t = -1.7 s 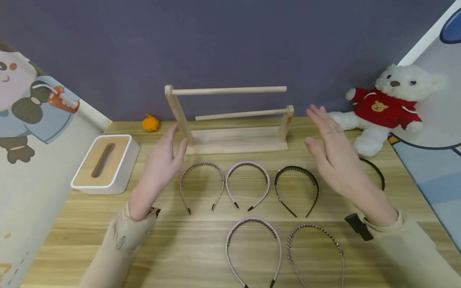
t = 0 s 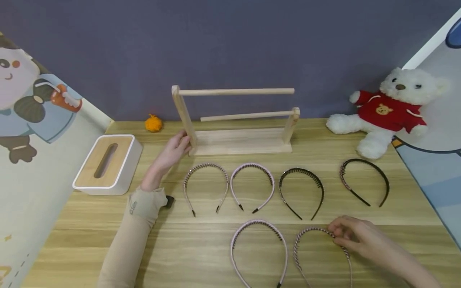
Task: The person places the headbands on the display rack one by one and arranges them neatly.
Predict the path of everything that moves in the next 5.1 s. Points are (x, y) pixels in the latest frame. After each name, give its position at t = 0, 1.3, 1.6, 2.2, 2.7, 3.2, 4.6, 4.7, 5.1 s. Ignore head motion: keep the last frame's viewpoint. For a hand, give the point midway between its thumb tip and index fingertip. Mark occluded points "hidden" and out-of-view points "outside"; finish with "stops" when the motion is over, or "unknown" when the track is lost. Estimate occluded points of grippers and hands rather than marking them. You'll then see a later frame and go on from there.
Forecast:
pink and dark striped headband: (322, 254) (322, 250) (322, 246) (321, 243) (321, 218) (318, 188) (315, 112) (315, 109) (307, 101)
right hand: (336, 239) (338, 235) (341, 230) (340, 233) (348, 216) (344, 187) (339, 112) (338, 109) (328, 100)

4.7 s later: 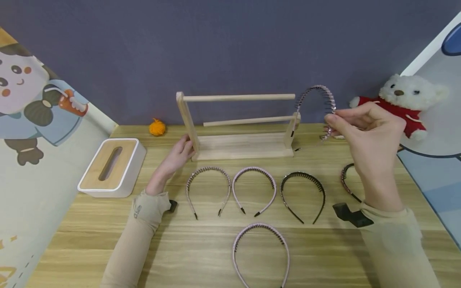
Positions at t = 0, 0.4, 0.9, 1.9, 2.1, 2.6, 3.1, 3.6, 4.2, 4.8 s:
pink and dark striped headband: (315, 114) (308, 106) (294, 103) (249, 103) (240, 103) (221, 100) (201, 100) (192, 107) (190, 112) (191, 116)
right hand: (338, 114) (328, 105) (312, 100) (258, 101) (247, 100) (225, 100) (203, 100) (191, 108) (191, 109) (196, 109)

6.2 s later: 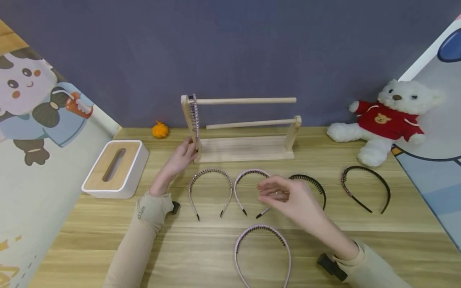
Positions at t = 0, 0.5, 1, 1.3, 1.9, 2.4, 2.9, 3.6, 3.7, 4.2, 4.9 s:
light pink headband: (262, 255) (262, 255) (262, 255) (262, 255) (262, 255) (264, 255) (265, 254) (268, 248) (268, 246) (274, 228) (283, 207)
right hand: (261, 195) (271, 220) (273, 231) (274, 237) (277, 241) (277, 241) (278, 238) (281, 229) (282, 226) (292, 211) (306, 193)

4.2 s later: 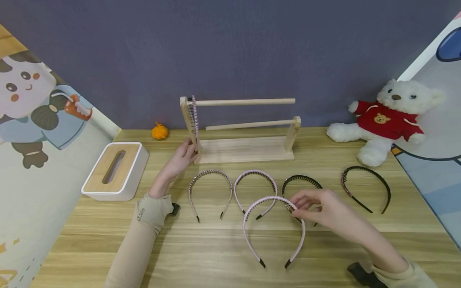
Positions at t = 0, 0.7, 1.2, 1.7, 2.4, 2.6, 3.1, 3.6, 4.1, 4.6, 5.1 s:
light pink headband: (274, 230) (283, 208) (288, 191) (293, 172) (303, 153) (306, 145) (312, 136) (313, 132) (311, 123) (308, 115) (301, 110)
right hand: (292, 212) (306, 194) (313, 182) (320, 167) (328, 153) (330, 148) (331, 141) (330, 135) (328, 127) (323, 119) (317, 112)

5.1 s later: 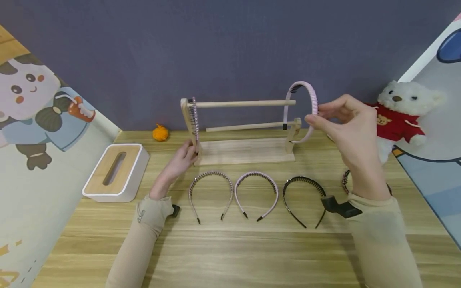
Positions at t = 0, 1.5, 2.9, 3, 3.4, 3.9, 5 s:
light pink headband: (300, 111) (258, 109) (224, 110) (221, 110) (211, 110) (210, 117) (211, 119)
right hand: (316, 114) (269, 111) (228, 114) (225, 114) (213, 115) (211, 120) (213, 121)

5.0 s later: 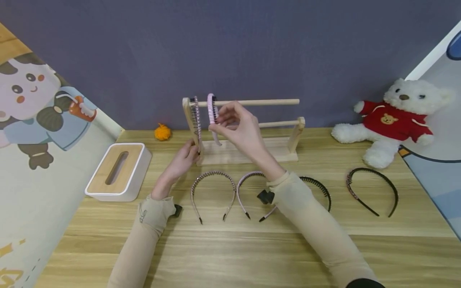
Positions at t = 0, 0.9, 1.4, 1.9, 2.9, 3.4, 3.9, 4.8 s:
right hand: (216, 121) (259, 131) (299, 132) (327, 135) (374, 157) (384, 169) (387, 173) (388, 176)

